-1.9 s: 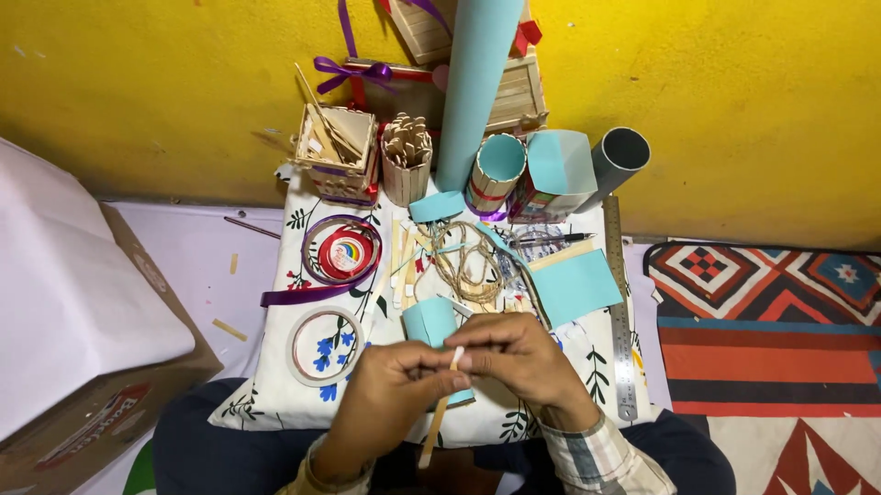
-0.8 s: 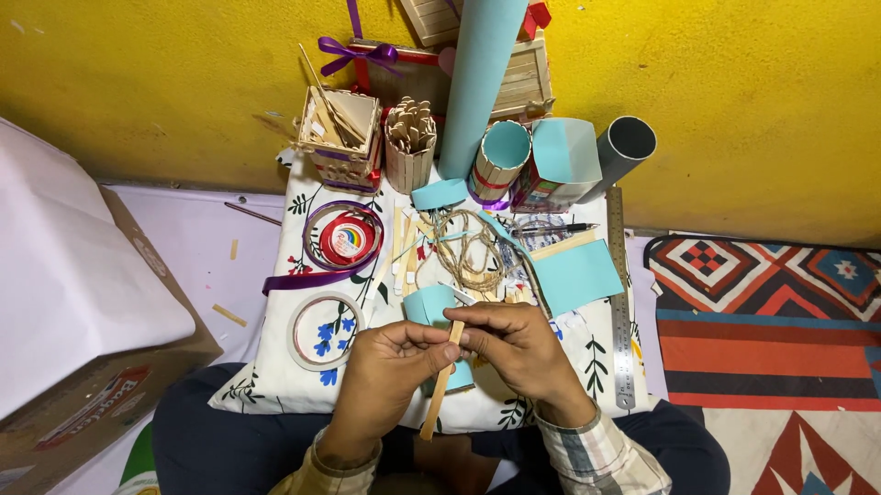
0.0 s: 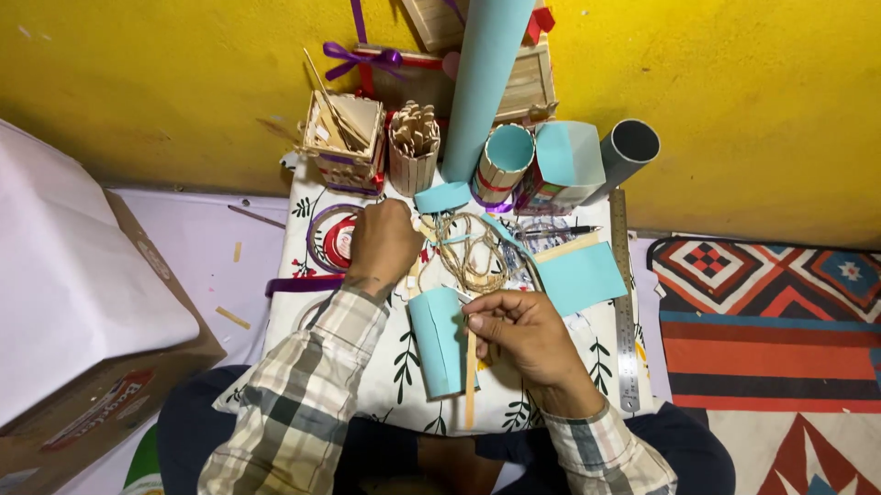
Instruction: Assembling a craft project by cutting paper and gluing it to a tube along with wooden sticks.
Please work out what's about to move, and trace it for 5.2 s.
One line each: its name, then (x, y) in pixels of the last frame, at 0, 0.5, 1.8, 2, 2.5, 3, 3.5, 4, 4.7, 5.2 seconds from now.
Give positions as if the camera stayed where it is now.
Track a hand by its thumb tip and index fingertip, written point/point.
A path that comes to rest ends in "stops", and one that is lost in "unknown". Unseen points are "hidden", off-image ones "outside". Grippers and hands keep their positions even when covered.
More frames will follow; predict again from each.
wooden craft stick: (471, 374) (490, 257) hidden hidden hidden hidden hidden hidden hidden hidden
wooden craft stick: hidden (394, 249) (457, 385) (455, 388) (450, 386) (452, 427) (456, 427) (455, 430) (456, 430) (448, 429)
left hand: (415, 239)/(407, 234) (377, 217)/(370, 198) (432, 344)/(447, 339) (437, 346)/(448, 343) (441, 364)/(450, 345) (460, 391)/(470, 393) (459, 392)/(470, 392) (463, 395)/(474, 388) (461, 395)/(473, 391) (450, 391)/(461, 379)
right hand: (470, 324)/(465, 311) (535, 261)/(539, 253) (457, 386)/(472, 354) (455, 390)/(474, 358) (454, 389)/(477, 367) (464, 367)/(462, 375) (476, 379)/(463, 363) (471, 383)/(461, 359) (470, 382)/(459, 361) (462, 386)/(455, 346)

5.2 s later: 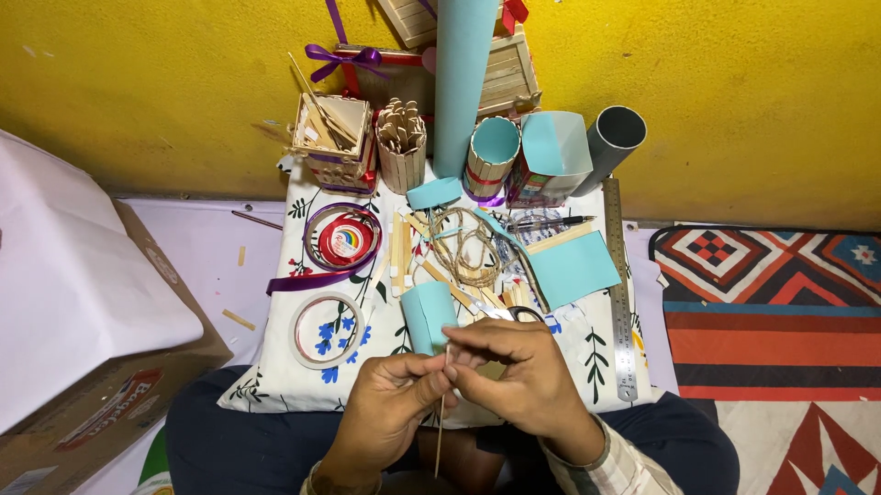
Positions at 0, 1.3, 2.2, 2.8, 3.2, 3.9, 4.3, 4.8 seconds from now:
wooden craft stick: (440, 417) (445, 404) (442, 406) (431, 396) (381, 338) (403, 321) (394, 335) (407, 323)
left hand: (442, 380)/(454, 369) (443, 380)/(452, 365) (444, 384)/(450, 366) (420, 367)/(431, 352) (360, 324)/(368, 309) (401, 350)/(398, 294) (428, 384)/(427, 329) (423, 378)/(429, 360)
right hand: (452, 374)/(444, 334) (453, 354)/(456, 361) (447, 369)/(455, 370) (492, 322)/(494, 317) (497, 312)/(497, 301) (437, 370)/(441, 345) (440, 378)/(470, 360) (436, 393)/(433, 379)

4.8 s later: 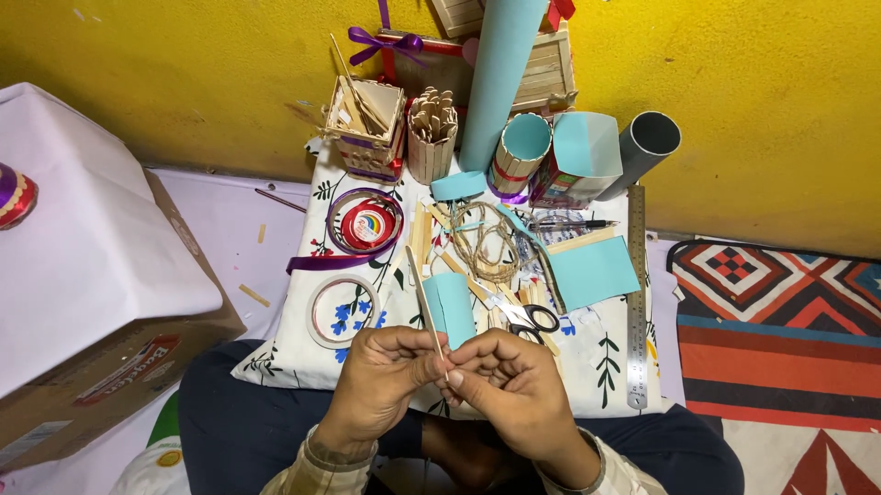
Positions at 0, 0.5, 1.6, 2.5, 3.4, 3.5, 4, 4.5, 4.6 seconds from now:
wooden craft stick: (427, 309) (426, 312) (406, 307) (443, 301) (421, 296) (416, 294) (456, 344) (459, 319) (454, 316)
left hand: (439, 365)/(446, 348) (442, 367)/(448, 353) (428, 355)/(426, 344) (446, 354)/(455, 340) (425, 336)/(435, 328) (422, 333)/(430, 327) (450, 360)/(453, 347) stops
right hand: (452, 381)/(449, 367) (453, 383)/(451, 369) (453, 376)/(445, 369) (449, 372)/(450, 368) (507, 311)/(512, 313) (514, 303)/(514, 294) (474, 328)/(478, 319) (467, 322)/(462, 305) (461, 330)/(458, 309)

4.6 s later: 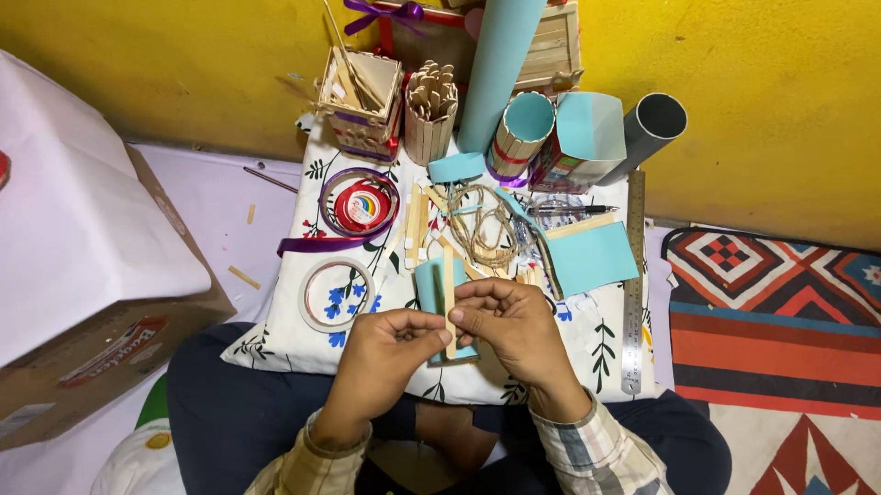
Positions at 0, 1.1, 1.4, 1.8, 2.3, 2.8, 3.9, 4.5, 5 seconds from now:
left hand: (445, 341)/(449, 330) (442, 344)/(442, 340) (450, 376)/(442, 348) (451, 367)/(449, 369) (452, 369)/(454, 366) (454, 369)/(456, 363) (437, 270)/(443, 271) (432, 268)/(441, 270) (427, 268)/(437, 272)
right hand: (456, 316)/(453, 295) (447, 320)/(447, 314) (455, 317)/(454, 305) stops

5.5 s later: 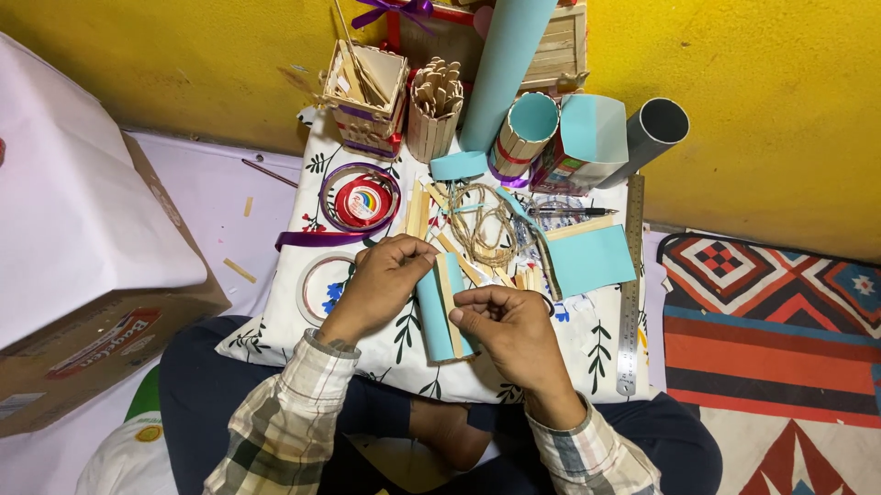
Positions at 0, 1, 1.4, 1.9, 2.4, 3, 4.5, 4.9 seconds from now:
left hand: (431, 261)/(439, 264) (422, 326)/(416, 284) (471, 362)/(440, 311) (465, 360)/(444, 318) (464, 363)/(446, 326) (461, 361)/(449, 338) (452, 360)/(447, 346) (455, 353)/(449, 348)
right hand: (452, 320)/(456, 304) (454, 316)/(454, 295) (455, 313)/(454, 290) (455, 315)/(452, 294) (456, 314)/(451, 294) (455, 315)/(452, 293) (443, 341)/(448, 313) (447, 339)/(455, 323)

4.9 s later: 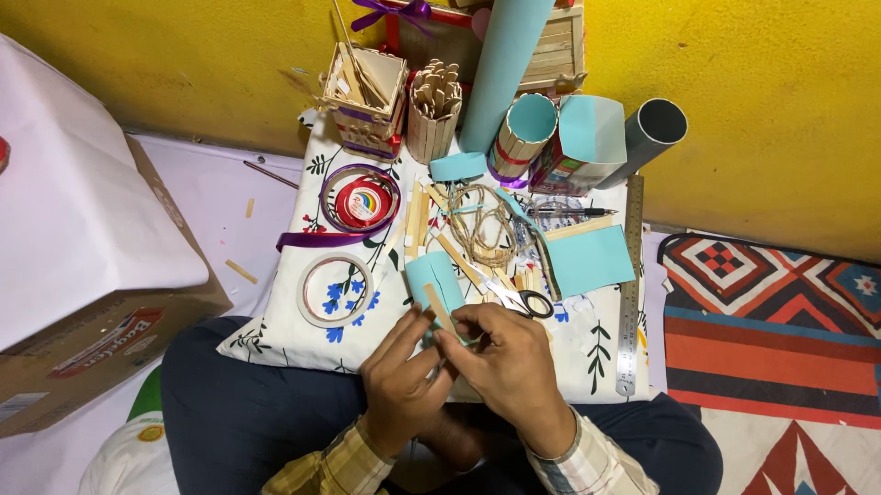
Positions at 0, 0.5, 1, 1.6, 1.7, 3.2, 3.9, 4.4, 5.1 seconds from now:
wooden craft stick: (440, 313) (466, 326) (479, 293) (457, 272) (453, 272) (462, 225) (452, 227) stops
short tube wrapped in light blue paper: (438, 301) (437, 299) (434, 303) (425, 293) (421, 282) (432, 309) (424, 317) (418, 324) (410, 323)
left hand: (452, 352)/(446, 348) (453, 351)/(448, 341) (451, 344)/(415, 303) (415, 258)/(403, 224) (396, 272)/(387, 248) (380, 310)/(385, 299) (381, 314)/(387, 294) (381, 320)/(384, 276) (387, 331)/(367, 269)
right hand: (444, 338)/(452, 322) (447, 346)/(450, 342) (468, 313)/(453, 294) (473, 314)/(473, 298) (475, 309)/(472, 290) (465, 339)/(466, 263) (458, 348)/(458, 268) (459, 355)/(456, 266) (457, 360)/(451, 268)

